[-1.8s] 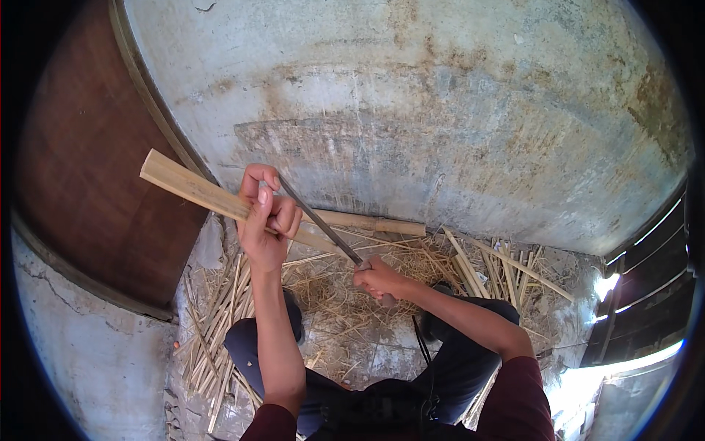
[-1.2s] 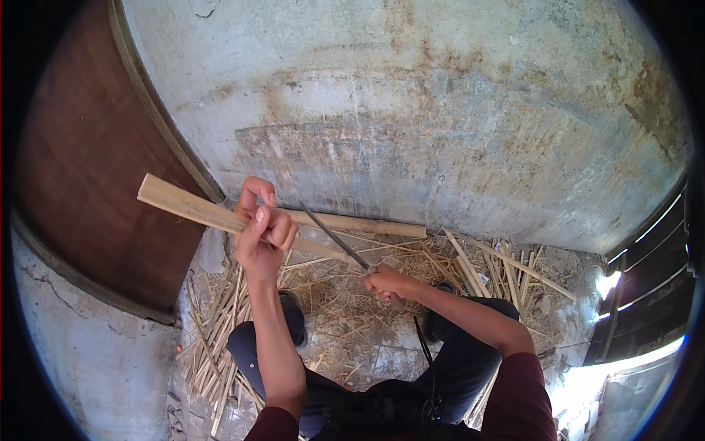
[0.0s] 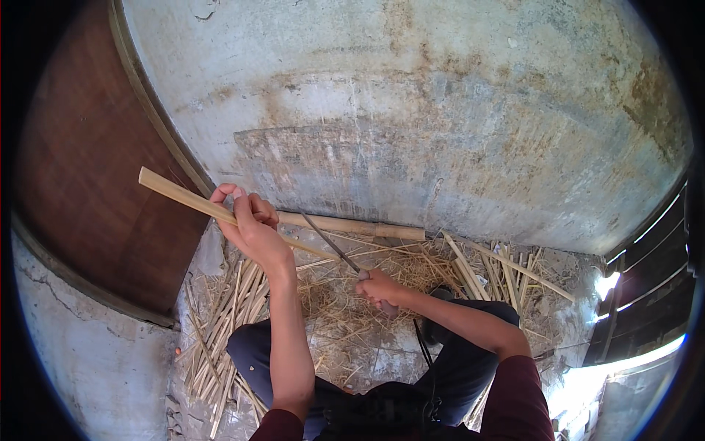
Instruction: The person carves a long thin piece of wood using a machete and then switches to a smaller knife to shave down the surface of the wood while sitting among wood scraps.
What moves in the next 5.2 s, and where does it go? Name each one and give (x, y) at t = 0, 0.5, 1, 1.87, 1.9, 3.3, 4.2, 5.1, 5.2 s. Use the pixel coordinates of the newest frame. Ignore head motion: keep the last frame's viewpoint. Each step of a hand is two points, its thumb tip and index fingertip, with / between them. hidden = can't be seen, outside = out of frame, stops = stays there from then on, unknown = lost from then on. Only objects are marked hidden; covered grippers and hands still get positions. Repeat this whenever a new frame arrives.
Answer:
long thin bamboo strip: (291, 241) (291, 241) (286, 228) (281, 230) (281, 230) (280, 241) (242, 245) (246, 263) (255, 266)
machete with dark blade: (347, 259) (354, 262) (330, 243) (328, 242) (325, 241) (336, 253) (328, 243) (337, 187) (324, 207)
left hand: (238, 188)/(239, 189) (234, 189)/(234, 189) (224, 176)/(244, 172) (209, 202)/(249, 216) (209, 202)/(250, 217) (202, 221)/(244, 234) (139, 256)/(183, 250) (118, 346)/(147, 338) (123, 351)/(152, 346)
right hand: (356, 288)/(366, 294) (363, 293)/(370, 294) (344, 285)/(356, 288) (351, 285)/(363, 286) (350, 286)/(362, 286) (363, 293)/(370, 291) (352, 285)/(361, 288) (363, 237)/(368, 226) (363, 242)/(365, 218)

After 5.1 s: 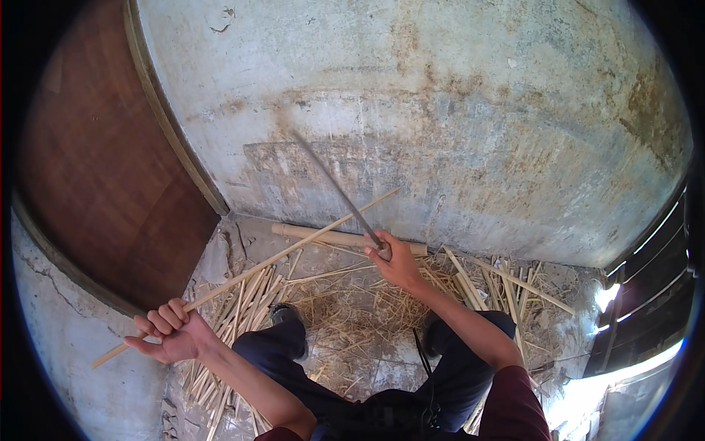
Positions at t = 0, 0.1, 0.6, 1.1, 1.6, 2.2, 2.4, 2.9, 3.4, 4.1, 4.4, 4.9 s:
long thin bamboo strip: (258, 268) (267, 271) (310, 290) (329, 277) (355, 272) (360, 231) (359, 229) (356, 224) (357, 220) (356, 221) (348, 218) (349, 223)
machete with dark blade: (346, 200) (333, 218) (316, 266) (323, 251) (324, 254) (315, 266) (298, 312) (309, 284) (306, 285) (306, 309) (310, 274) (325, 243)
left hand: (125, 340)/(156, 334) (130, 345)/(160, 342) (152, 362)/(173, 362) (300, 389)/(288, 361) (310, 334)/(288, 311) (317, 322)/(317, 342) (317, 323)/(317, 344) (314, 327)/(314, 347) (315, 329)/(315, 337) (317, 332)/(314, 341) (312, 331)/(310, 339) (314, 338)/(312, 347)
right hand: (370, 248)/(374, 238) (370, 253)/(372, 230) (377, 268)/(364, 255) (388, 254)/(378, 237) (393, 256)/(381, 239) (391, 264)/(379, 248) (373, 294)/(368, 286) (379, 288)/(372, 273) (378, 290)/(371, 280) (374, 297)/(366, 286) (376, 286)/(369, 275) (385, 271)/(380, 259)

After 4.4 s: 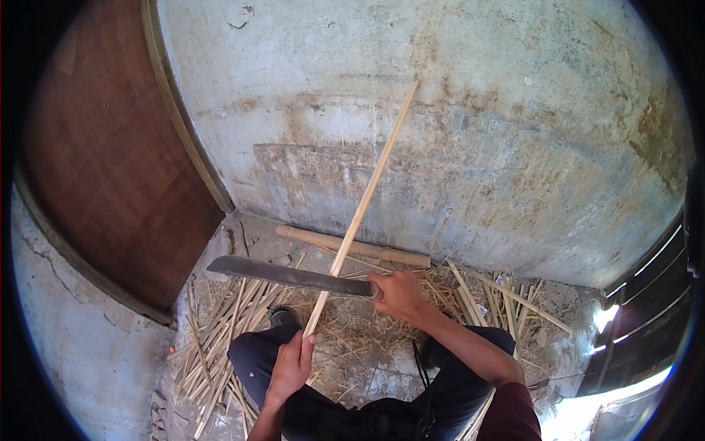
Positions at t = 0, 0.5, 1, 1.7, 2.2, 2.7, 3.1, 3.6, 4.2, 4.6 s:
long thin bamboo strip: (354, 227) (354, 233) (361, 237) (380, 254) (373, 247) (366, 247) (355, 243) (352, 235) (344, 239) (348, 238)
machete with dark blade: (312, 281) (329, 251) (332, 251) (389, 196) (327, 292) (323, 287) (305, 317) (304, 315) (324, 263) (299, 319)
left hand: (311, 338)/(308, 346) (313, 345)/(310, 353) (317, 350)/(310, 355) (328, 364)/(322, 367) (326, 353)/(317, 361) (319, 345)/(319, 348) (312, 348)/(307, 348) (308, 345)/(302, 344) (302, 344)/(298, 345) (307, 348)/(300, 345)
right hand: (377, 297)/(371, 285) (388, 282)/(383, 270) (390, 279)/(385, 268) (412, 246)/(411, 238) (391, 291)/(383, 277) (390, 290)/(385, 280) (376, 311)/(369, 300) (373, 312)/(367, 303) (387, 290)/(382, 277) (369, 314)/(360, 305)

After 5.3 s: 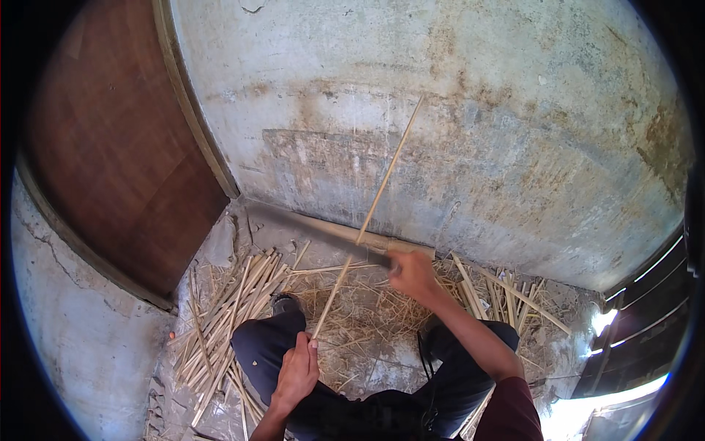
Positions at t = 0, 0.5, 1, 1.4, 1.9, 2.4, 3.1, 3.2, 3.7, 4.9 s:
long thin bamboo strip: (362, 230) (370, 241) (372, 243) (369, 238) (370, 230) (361, 232) (371, 229) (374, 227) (355, 222) (352, 218)
machete with dark blade: (337, 241) (325, 282) (342, 257) (366, 218) (322, 294) (340, 247) (355, 216) (344, 231) (317, 280) (311, 291)
left hand: (317, 342)/(313, 343) (320, 344)/(316, 344) (320, 347)/(318, 348) (318, 345)/(319, 356) (322, 334)/(320, 357) (311, 337)/(306, 362) (317, 342)/(309, 368) (320, 337)/(314, 364) (327, 333)/(324, 341) (322, 329)/(318, 344)
right hand: (393, 272)/(389, 263) (390, 283)/(382, 271) (403, 274)/(398, 262) (410, 256)/(409, 248) (389, 294)/(384, 284) (398, 274)/(392, 260) (403, 256)/(401, 245) (400, 265)/(396, 253) (386, 294)/(380, 281) (377, 301)/(373, 293)

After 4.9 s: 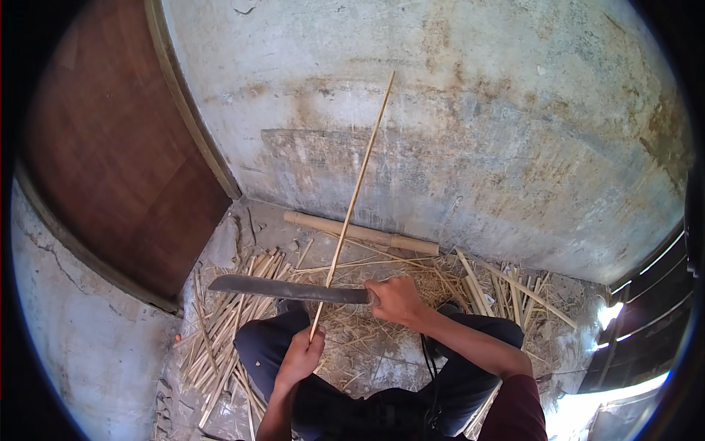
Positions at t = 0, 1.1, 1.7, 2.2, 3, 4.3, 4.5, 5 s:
long thin bamboo strip: (348, 217) (354, 212) (346, 212) (368, 214) (369, 225) (322, 217) (324, 217) (384, 233)
machete with dark blade: (310, 292) (308, 300) (313, 276) (312, 312) (375, 193) (490, 170) (489, 177) (416, 152)
left hand: (322, 330)/(319, 345) (321, 330)/(320, 340) (319, 336)/(319, 344) (325, 340)/(323, 338) (323, 352)/(313, 344) (295, 354)/(293, 361) (296, 349)/(292, 358) (326, 361)/(316, 362)
right hand: (377, 300)/(373, 293) (375, 297)/(370, 286) (382, 286)/(374, 272) (379, 292)/(369, 284) (411, 242)/(410, 232) (487, 215)/(485, 214) (486, 219)/(485, 222) (408, 232)/(408, 224)

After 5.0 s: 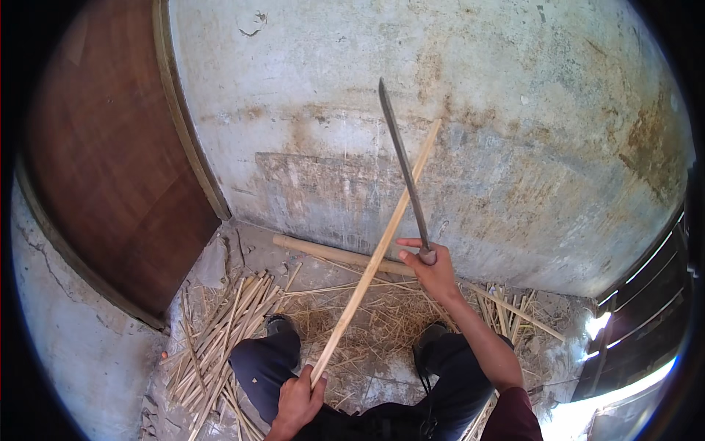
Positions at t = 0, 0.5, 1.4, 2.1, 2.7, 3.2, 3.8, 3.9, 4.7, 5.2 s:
long thin bamboo strip: (378, 255) (362, 258) (329, 224) (349, 221) (355, 226) (355, 226) (358, 223) (357, 225) (375, 236) (374, 239)
machete with dark blade: (409, 180) (454, 159) (299, 304) (297, 304) (298, 309) (311, 281) (332, 246) (337, 237) (312, 314) (311, 297)
left hand: (323, 376)/(313, 378) (315, 386)/(309, 385) (297, 348)/(300, 366) (314, 350)/(307, 356) (318, 353)/(310, 360) (317, 356)/(310, 363) (318, 359)/(309, 363) (317, 360)/(308, 363) (324, 360)/(312, 364) (327, 365)/(314, 371)
right hand: (401, 253)/(401, 246) (431, 222)/(432, 225) (380, 304)/(372, 295) (368, 317)/(363, 307) (368, 307)/(363, 296) (374, 297)/(372, 286) (385, 282)/(384, 268) (388, 276)/(386, 262) (387, 304)/(378, 294) (387, 298)/(377, 283)

